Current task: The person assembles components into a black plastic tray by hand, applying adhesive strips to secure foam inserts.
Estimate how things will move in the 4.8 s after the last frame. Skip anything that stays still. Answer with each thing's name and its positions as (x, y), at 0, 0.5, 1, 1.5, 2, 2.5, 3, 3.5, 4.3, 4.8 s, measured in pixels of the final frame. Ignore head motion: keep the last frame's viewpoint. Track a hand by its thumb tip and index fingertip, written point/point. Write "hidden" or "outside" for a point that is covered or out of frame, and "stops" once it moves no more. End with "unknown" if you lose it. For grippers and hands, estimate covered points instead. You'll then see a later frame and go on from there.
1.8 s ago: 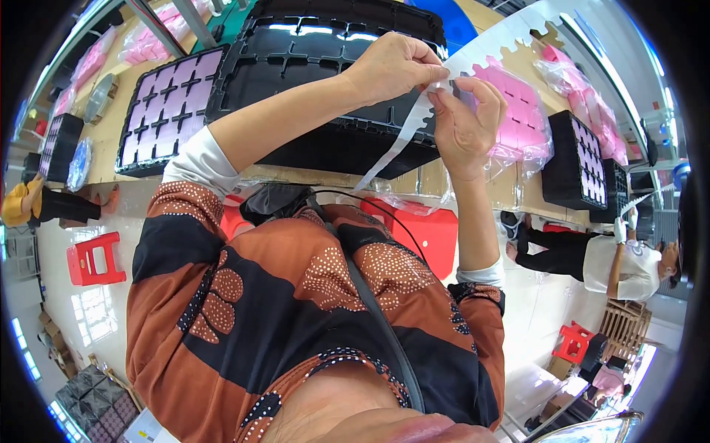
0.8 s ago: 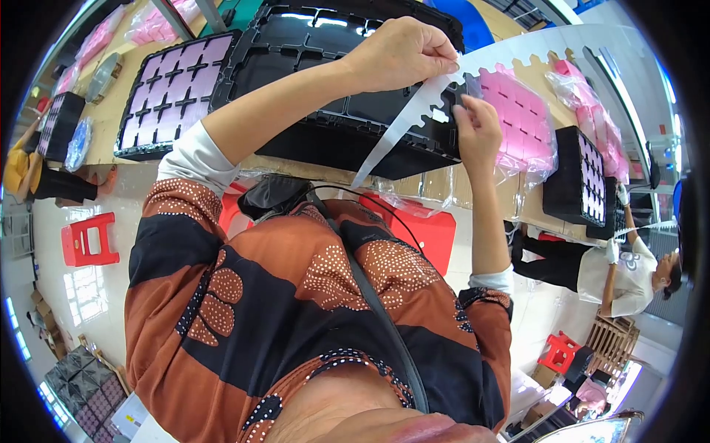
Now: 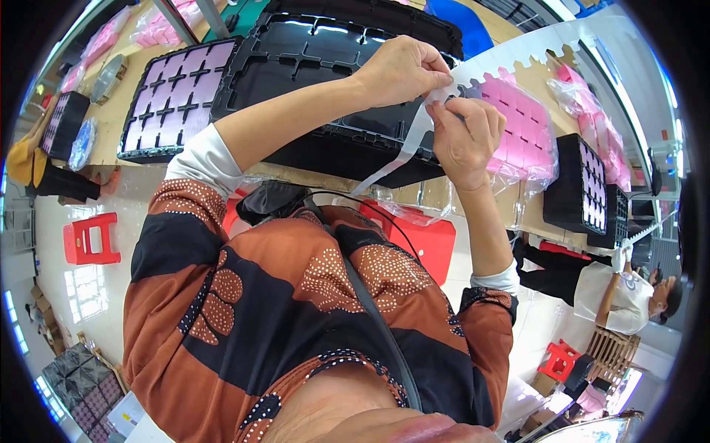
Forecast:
long white adhesive backing strip: (461, 73) (444, 44) (420, 25) (448, 52) (444, 56) (448, 66) (442, 96) (424, 58) (444, 78) (508, 152)
small white adhesive tab: (436, 97) (436, 70) (436, 51) (436, 36) stops
small white adhesive tab: hidden hidden hidden hidden (405, 79) (361, 7) (287, 3) (234, 19) stops
small white adhesive tab: hidden hidden hidden hidden hidden hidden hidden hidden (416, 110) (283, 75)
left hand: (450, 80)/(445, 80) (426, 50)/(426, 47) (399, 34)/(400, 33) (432, 58)/(430, 55) (432, 63)/(430, 61) (435, 67)/(438, 66) (406, 107)/(411, 105) (408, 63)/(411, 61) (438, 84)/(435, 84) (290, 121)/(295, 119)
right hand: (435, 110)/(439, 109) (464, 44)/(468, 47) (437, 37)/(446, 31) (424, 93)/(436, 82) (415, 98)/(419, 92) (399, 23)/(399, 22) (297, 4)/(303, 3) (437, 49)/(437, 41) (418, 124)/(419, 120) (286, 67)/(291, 64)

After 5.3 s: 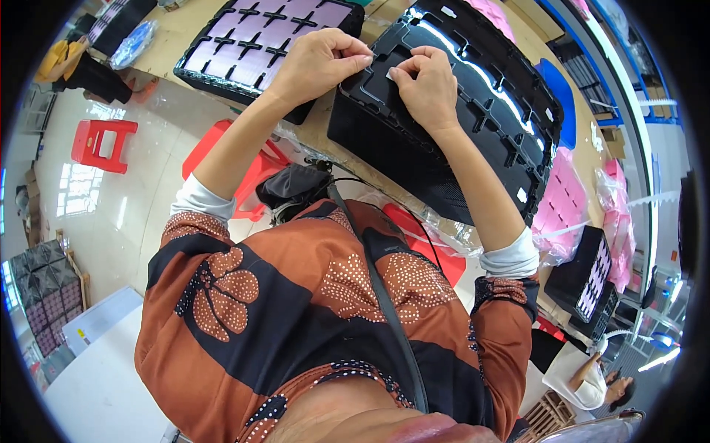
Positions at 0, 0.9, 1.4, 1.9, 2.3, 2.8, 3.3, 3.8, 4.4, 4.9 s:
small white adhesive tab: (392, 73) hidden hidden hidden hidden (322, 58) (338, 60) (355, 62) (361, 66) (362, 66)
left hand: (367, 61)/(364, 55) (364, 66)/(357, 63) (338, 54)/(330, 53) (331, 53)/(322, 55) (335, 53)/(320, 56) (317, 56)/(309, 61) (329, 55)/(321, 58) (323, 39)/(319, 32) (340, 46)/(333, 41) (341, 47)/(334, 40)
right hand: (393, 72)/(401, 70) (492, 119)/(490, 111) (485, 122)/(484, 115) (481, 122)/(480, 116) (480, 123)/(480, 115) (478, 127)/(478, 119) (483, 126)/(483, 118) (376, 60)/(361, 50) (377, 59)/(374, 60) (372, 55)/(369, 58)

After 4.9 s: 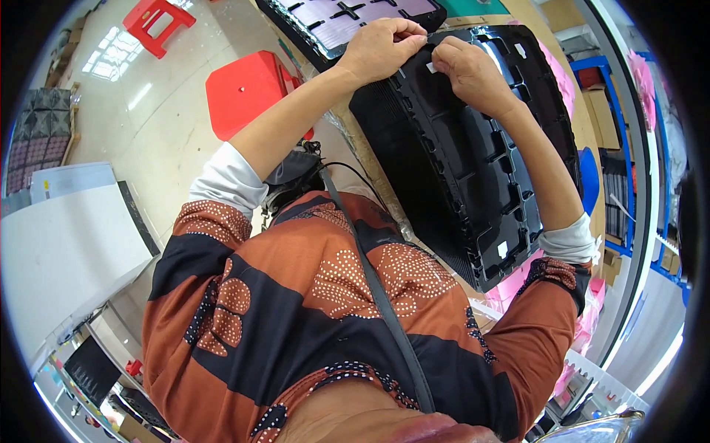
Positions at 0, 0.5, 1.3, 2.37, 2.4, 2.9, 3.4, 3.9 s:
small white adhesive tab: (430, 68) (438, 73) (444, 81) (443, 82) (443, 82) (444, 80) (447, 79) (449, 69)
left hand: (422, 42)/(419, 33) (427, 45)/(425, 40) (435, 54)/(432, 47) (436, 57)/(431, 49) (436, 56)/(431, 49) (434, 54)/(430, 47) (437, 55)/(433, 47) (434, 48)/(431, 41)
right hand: (445, 64)/(441, 64) (457, 77)/(455, 78) (460, 85)/(457, 84) (453, 83)/(453, 83) (452, 82)/(453, 82) (456, 75)/(454, 78) (458, 73)/(457, 75) (459, 62)/(456, 66)

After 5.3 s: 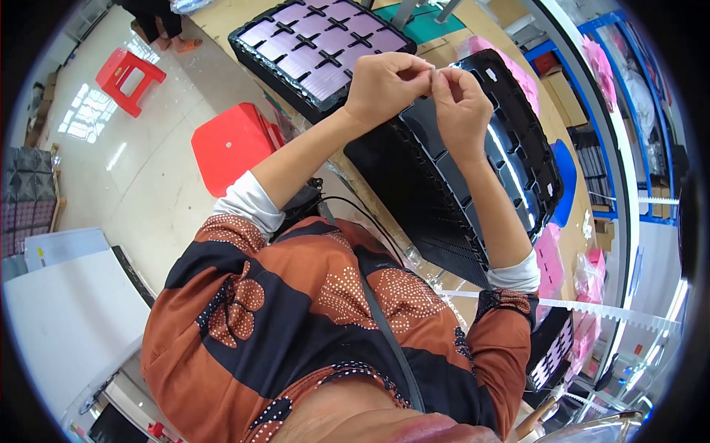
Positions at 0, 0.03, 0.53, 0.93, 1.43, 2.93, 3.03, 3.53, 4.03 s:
small white adhesive tab: (434, 72) (435, 70) (482, 90) (542, 144) hidden hidden hidden hidden hidden
left hand: (431, 76)/(429, 68) (431, 75)/(430, 67) (477, 99)/(484, 89) (534, 141)/(541, 140) (556, 154)/(554, 149) (411, 98)/(410, 91) (407, 100)/(405, 94) stops
right hand: (435, 75)/(438, 75) (437, 73)/(438, 73) (487, 95)/(480, 89) (545, 149)/(536, 139) (569, 172)/(570, 173) (599, 107)/(603, 104) (599, 105)/(600, 104) (602, 104)/(601, 103) (620, 111)/(614, 108)

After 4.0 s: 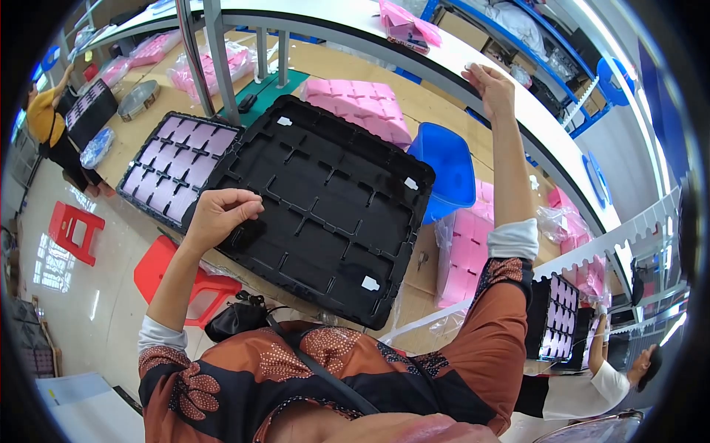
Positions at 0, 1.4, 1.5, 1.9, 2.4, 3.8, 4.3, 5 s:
small white adhesive tab: (467, 69) (233, 157) (226, 163) (216, 201) (223, 202) hidden hidden (220, 188)
left hand: (257, 204)/(259, 202) (242, 155)/(250, 152) (236, 161)/(244, 159) (212, 176)/(218, 169) (233, 192)/(236, 185) (233, 191)/(229, 192) (230, 190)/(224, 190) (217, 181)/(215, 184)
right hand: (474, 64)/(468, 66) (261, 155)/(261, 152) (254, 161)/(255, 159) (258, 193)/(249, 189) (263, 199)/(259, 197) unknown

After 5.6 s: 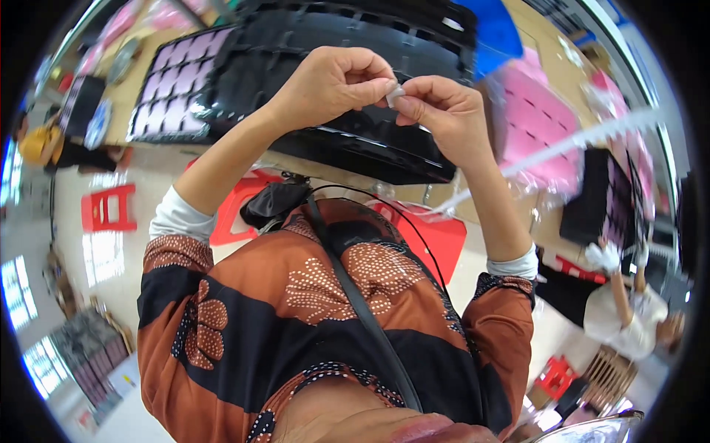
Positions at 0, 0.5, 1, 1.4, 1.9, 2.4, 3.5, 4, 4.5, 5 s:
long white adhesive backing strip: (555, 150) (555, 150) (555, 150) (555, 150) (546, 130) (556, 140) (449, 144) stops
small white adhesive tab: (395, 95) (457, 54) (479, 42) (498, 43) hidden hidden hidden hidden hidden hidden
small white adhesive tab: hidden hidden hidden hidden hidden (536, 142) (286, 56) (255, 63) (253, 68) hidden
left hand: (388, 82)/(389, 83) (380, 124)/(383, 119) (418, 103)/(421, 101) (433, 98)/(434, 98) (543, 117)/(541, 96) (550, 140)/(542, 130) (307, 137)/(320, 126) (216, 77)/(222, 74) (244, 65)/(245, 59) (247, 65)/(241, 68)
right hand: (401, 98)/(396, 91) (499, 39)/(497, 33) (477, 48)/(476, 38) (509, 123)/(516, 119) (497, 138)/(493, 134) (527, 151)/(547, 150) (293, 47)/(303, 40) (255, 60)/(262, 59) (274, 45)/(269, 27) (397, 58)/(390, 49)

